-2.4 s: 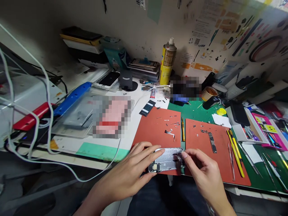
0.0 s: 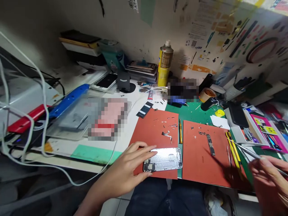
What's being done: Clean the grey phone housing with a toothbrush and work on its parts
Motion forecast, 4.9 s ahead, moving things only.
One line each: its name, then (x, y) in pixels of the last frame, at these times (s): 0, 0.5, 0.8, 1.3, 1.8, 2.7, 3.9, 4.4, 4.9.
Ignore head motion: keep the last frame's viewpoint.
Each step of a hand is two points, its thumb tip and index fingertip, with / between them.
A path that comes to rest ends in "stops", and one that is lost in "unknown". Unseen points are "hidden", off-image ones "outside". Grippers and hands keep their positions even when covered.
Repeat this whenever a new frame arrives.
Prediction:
precision screwdriver with red cap: (263, 161) (171, 115) (166, 114) (154, 114) (151, 112) (152, 152) (149, 152) (151, 149) (151, 147)
left hand: (145, 169)/(158, 154) (148, 173)/(158, 155) (148, 173)/(158, 153) (149, 173)/(158, 154) (149, 171)/(157, 153) (151, 168)/(151, 158) (151, 168)/(152, 158) (152, 168)/(155, 153) (153, 169)/(155, 154)
right hand: (254, 155)/(261, 153) (172, 111)/(183, 108) (177, 113)/(182, 106) (159, 117)/(160, 120) (157, 114)/(158, 117) (162, 150)/(157, 149) (161, 150)/(157, 149) (160, 146)/(159, 148) (157, 144)/(158, 152)

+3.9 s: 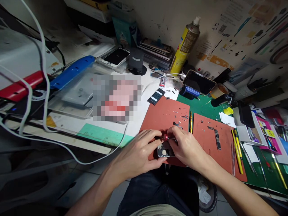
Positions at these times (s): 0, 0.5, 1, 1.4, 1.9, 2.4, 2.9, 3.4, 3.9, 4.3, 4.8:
precision screwdriver with red cap: (165, 139) (167, 136) (167, 134) (166, 133) (183, 123) (227, 147) (195, 111) (183, 111) (187, 113) (196, 147) (188, 150)
left hand: (162, 155)/(164, 145) (164, 154)/(167, 141) (164, 155)/(168, 141) (164, 155)/(168, 141) (164, 154)/(168, 141) (164, 154)/(168, 142) (164, 154)/(169, 142) (164, 160)/(167, 144) (163, 162)/(168, 143) (166, 162)/(165, 144) (162, 148)/(163, 148)
right hand: (171, 138)/(169, 137) (171, 135)/(170, 136) (169, 133)/(169, 140) (168, 132)/(169, 140) (182, 125)/(182, 132) (223, 147)/(213, 144) (188, 111)/(201, 104) (181, 111)/(186, 106) (183, 114)/(191, 108) (192, 144)/(204, 141) (184, 150)/(196, 144)

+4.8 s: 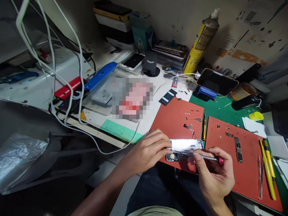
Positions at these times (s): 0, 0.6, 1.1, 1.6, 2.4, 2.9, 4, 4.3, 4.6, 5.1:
precision screwdriver with red cap: (198, 156) (197, 156) (197, 156) (210, 155) (196, 163) (193, 162) (191, 161) (190, 161) (188, 160) (187, 163)
left hand: (170, 150)/(171, 150) (170, 150)/(170, 152) (170, 150)/(170, 153) (174, 170)/(176, 144) (176, 158)/(178, 144) (175, 157)/(178, 145) (174, 158)/(179, 144) (173, 159)/(179, 143) (175, 158)/(179, 143) (175, 157)/(180, 143)
right hand: (194, 155)/(208, 151) (193, 155)/(207, 151) (191, 156)/(204, 152) (207, 153)/(222, 155) (188, 163)/(206, 169) (188, 160)/(197, 169) (187, 159)/(193, 169) (185, 160)/(191, 170) (183, 160)/(188, 168) (181, 160)/(187, 168)

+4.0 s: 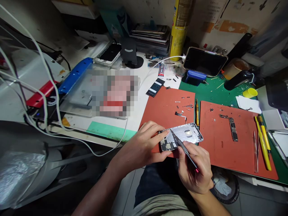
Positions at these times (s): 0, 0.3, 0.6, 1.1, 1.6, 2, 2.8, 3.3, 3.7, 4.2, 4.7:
right hand: (180, 148)/(186, 157) (179, 149)/(183, 158) (176, 149)/(180, 156) (174, 150)/(180, 156) (177, 150)/(177, 156) (176, 150)/(178, 154) (181, 157)/(175, 158) (177, 149)/(179, 153) (178, 150)/(180, 151) (180, 151)/(183, 151) (180, 150)/(182, 149)

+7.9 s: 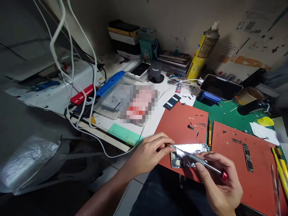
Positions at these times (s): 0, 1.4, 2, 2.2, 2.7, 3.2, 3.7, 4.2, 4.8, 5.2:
precision screwdriver with red cap: (200, 161) (199, 161) (215, 164) (206, 177) (190, 174) (189, 173) stops
left hand: (173, 148)/(175, 146) (172, 147)/(176, 151) (181, 181)/(178, 149) (180, 175)/(179, 150) (180, 169)/(177, 154) (180, 166)/(176, 157) stops
right hand: (199, 164)/(208, 157) (197, 163)/(204, 156) (210, 165)/(222, 164) (201, 177)/(216, 179) (185, 176)/(198, 178) (184, 174)/(195, 177) (183, 174)/(195, 176) (183, 174)/(189, 176) (182, 173)/(185, 172) (185, 172)/(190, 172)

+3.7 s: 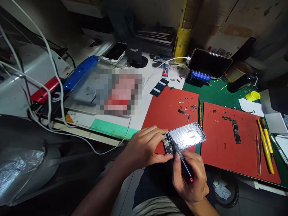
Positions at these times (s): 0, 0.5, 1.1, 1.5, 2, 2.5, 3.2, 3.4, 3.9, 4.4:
precision screwdriver with red cap: (181, 156) (180, 156) (179, 156) (179, 156) (180, 155) (178, 153) (178, 155) (180, 155) (181, 153) (180, 148)
left hand: (172, 152)/(166, 143) (172, 152)/(165, 144) (171, 151)/(164, 145) (170, 150)/(165, 144) (172, 151)/(166, 143) (173, 151)/(169, 136) (173, 151)/(169, 135) (173, 150)/(168, 135) (174, 151)/(167, 139) (175, 152)/(165, 141)
right hand: (175, 157)/(185, 158) (176, 157)/(181, 158) (175, 157)/(176, 156) (177, 156)/(181, 155) (177, 156)/(182, 155) (180, 158)/(175, 157) (177, 154)/(179, 153) (178, 153)/(182, 153) (180, 154)/(180, 151) (184, 156)/(176, 151)

